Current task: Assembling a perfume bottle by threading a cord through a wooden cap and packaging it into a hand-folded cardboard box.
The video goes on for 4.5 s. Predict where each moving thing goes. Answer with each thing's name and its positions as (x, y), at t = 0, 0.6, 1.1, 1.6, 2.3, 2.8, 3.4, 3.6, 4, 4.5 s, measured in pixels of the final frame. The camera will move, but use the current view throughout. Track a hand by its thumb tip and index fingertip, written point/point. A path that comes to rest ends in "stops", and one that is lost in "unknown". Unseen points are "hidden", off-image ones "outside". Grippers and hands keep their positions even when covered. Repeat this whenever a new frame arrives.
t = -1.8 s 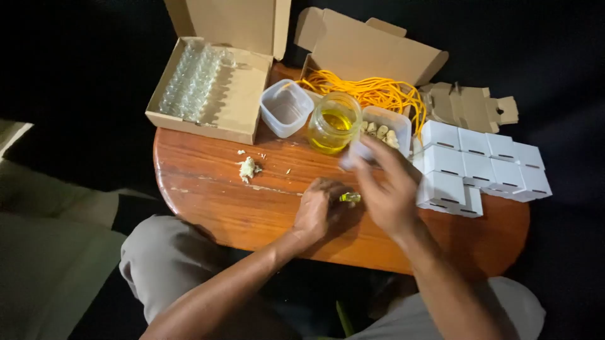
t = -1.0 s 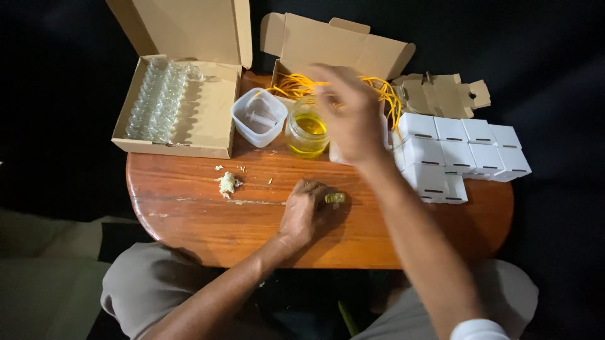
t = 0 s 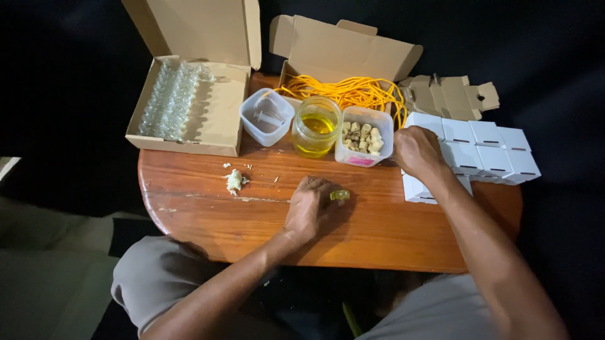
small glass bottle of yellow perfume: (339, 195) (352, 205) (349, 206) (342, 199) (342, 199) (343, 201) (348, 205) (347, 205) (347, 206) (352, 208)
tiny white plastic stopper: hidden (360, 195) (358, 170) (358, 170) hidden hidden (362, 200) (362, 201) (358, 202) (360, 207)
left hand: (343, 203)/(342, 190) (356, 213)/(354, 205) (354, 213)/(355, 199) (346, 204)/(344, 192) (345, 205)/(345, 191) (347, 207)/(347, 193) (351, 212)/(354, 198) (350, 212)/(354, 199) (350, 214)/(354, 201) (353, 219)/(356, 198)
right hand: (396, 147)/(399, 153) (369, 202)/(364, 196) (368, 200)/(362, 197) (397, 151)/(398, 151) (357, 178)/(353, 170) (368, 201)/(370, 197) (365, 198)/(360, 192) (363, 199)/(359, 194) (360, 201)/(359, 198) (358, 204)/(351, 193)

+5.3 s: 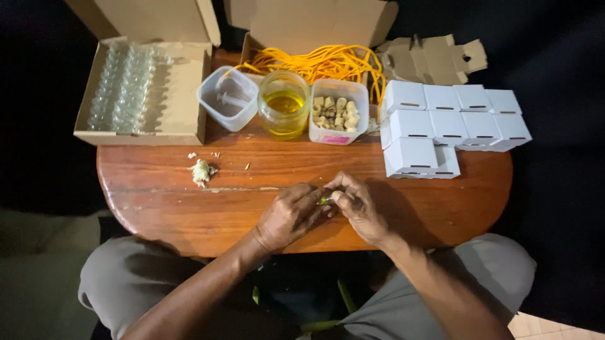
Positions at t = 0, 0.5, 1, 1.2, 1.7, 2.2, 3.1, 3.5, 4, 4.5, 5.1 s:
small glass bottle of yellow perfume: (325, 200) (322, 193) (325, 199) (324, 198) (306, 181) (319, 202) (284, 171) (322, 210) (298, 177) (331, 226) (306, 195)
tiny white plastic stopper: (335, 196) (326, 182) hidden hidden hidden hidden hidden hidden hidden (334, 216) hidden
left hand: (328, 207)/(329, 191) (326, 195)/(318, 197) (328, 207)/(325, 198) (325, 204)/(326, 196) (311, 190)/(307, 180) (328, 207)/(324, 213) (296, 171)/(293, 168) (321, 216)/(325, 221) (307, 169)/(307, 180) (331, 229)/(330, 235) (315, 191)/(307, 213)
right hand: (333, 193)/(325, 188) (316, 205)/(324, 174) (314, 214)/(330, 189) (315, 214)/(330, 188) (320, 208)/(322, 170) (326, 187)/(332, 166) (323, 188)/(327, 165) stops

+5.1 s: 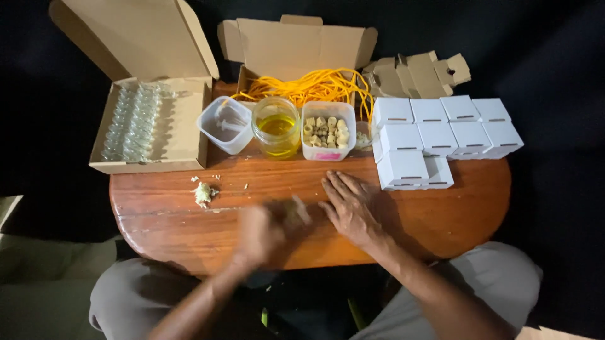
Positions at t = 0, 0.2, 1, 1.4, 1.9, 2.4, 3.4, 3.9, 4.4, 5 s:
small glass bottle of yellow perfume: (298, 212) (301, 207) (305, 219) (321, 239) (293, 201) (319, 238) (309, 228) (297, 207) (312, 229) (307, 210)
tiny white plastic stopper: hidden hidden hidden (321, 229) hidden hidden hidden hidden hidden (304, 200)
left hand: (306, 207)/(300, 228) (321, 201)/(313, 219) (316, 220)/(310, 223) (330, 248)/(326, 246) (302, 202)/(304, 210) (316, 242)/(313, 247) (314, 233)/(311, 227) (302, 209)/(302, 209) (310, 234)/(311, 234) (313, 216)/(302, 187)
right hand: (317, 203)/(321, 181) (320, 203)/(321, 181) (317, 203)/(321, 180) (320, 202)/(323, 178) (320, 203)/(322, 181) (318, 203)/(321, 181) (318, 203)/(321, 181) (320, 202)/(322, 181) (319, 203)/(322, 181) (316, 223)/(311, 201)

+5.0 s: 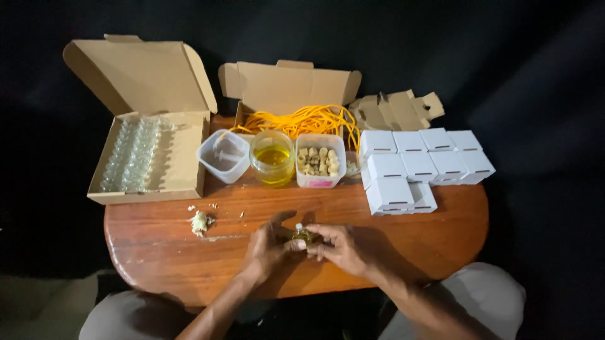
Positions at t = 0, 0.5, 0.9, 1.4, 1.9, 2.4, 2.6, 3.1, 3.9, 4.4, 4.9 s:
small glass bottle of yellow perfume: (302, 237) (323, 219) (337, 205) (319, 241) (338, 211) (319, 240) (329, 229) (331, 216) (329, 235) (343, 204) (326, 250)
left hand: (309, 242)/(296, 214) (297, 225)/(296, 222) (286, 210)/(286, 219) (291, 219)/(291, 214) (297, 222)/(288, 228) (296, 217)/(286, 239) (296, 217)/(288, 230) (299, 227)/(294, 234) (300, 223)/(298, 226) (301, 224)/(294, 224) (301, 225)/(294, 221)
right hand: (310, 250)/(305, 228) (323, 227)/(319, 217) (337, 214)/(338, 188) (317, 241)/(308, 223) (338, 213)/(337, 193) (317, 241)/(308, 219) (324, 231)/(322, 208) (329, 220)/(327, 198) (327, 239)/(321, 218) (342, 208)/(341, 191) (326, 255)/(320, 236)

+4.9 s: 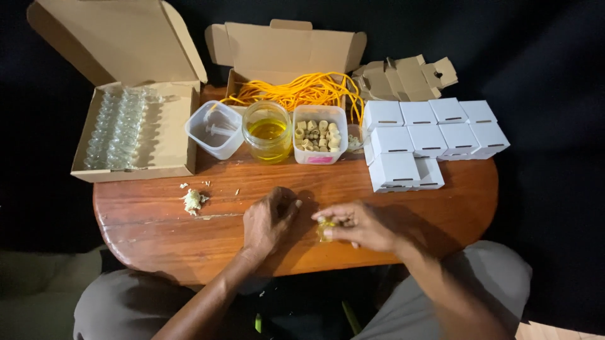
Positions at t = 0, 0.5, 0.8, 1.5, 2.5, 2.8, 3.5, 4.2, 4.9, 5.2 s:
small glass bottle of yellow perfume: (326, 229) (345, 183) (342, 185) (350, 179) (340, 190) (327, 210) (328, 212) (328, 218) (328, 226) (337, 203)
right hand: (326, 235)/(319, 215) (344, 191)/(344, 168) (340, 190)/(338, 174) (350, 184)/(352, 163) (337, 194)/(334, 174) (324, 210)/(320, 194) (328, 216)/(322, 198) (327, 222)/(320, 203) (327, 231)/(319, 214) (331, 205)/(327, 189)

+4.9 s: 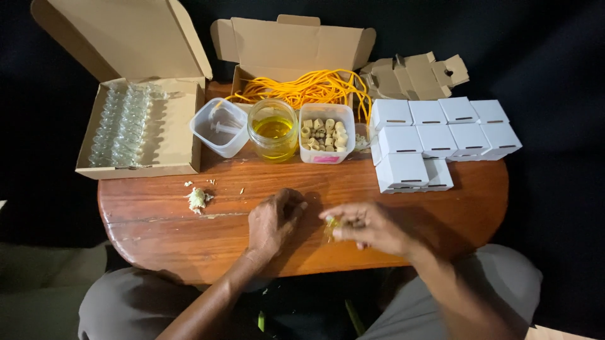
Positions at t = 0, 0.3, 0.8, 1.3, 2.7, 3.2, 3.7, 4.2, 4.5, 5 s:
small glass bottle of yellow perfume: (333, 227) (342, 204) (329, 218) (314, 186) stops
left hand: (306, 205)/(299, 200) (306, 206)/(299, 202) (306, 202)/(301, 199) (298, 195)/(293, 190) (298, 199)/(295, 195) (300, 200)/(296, 195) (298, 200)/(296, 193) (299, 198)/(296, 189) stops
right hand: (332, 233)/(324, 214) (336, 206)/(332, 190) (330, 221)/(323, 200) (309, 189)/(308, 177) (469, 301)/(525, 294) (477, 259)/(546, 280) (494, 247)/(526, 239) (459, 200)/(449, 194) (382, 136)/(373, 129) (349, 141)/(352, 140)

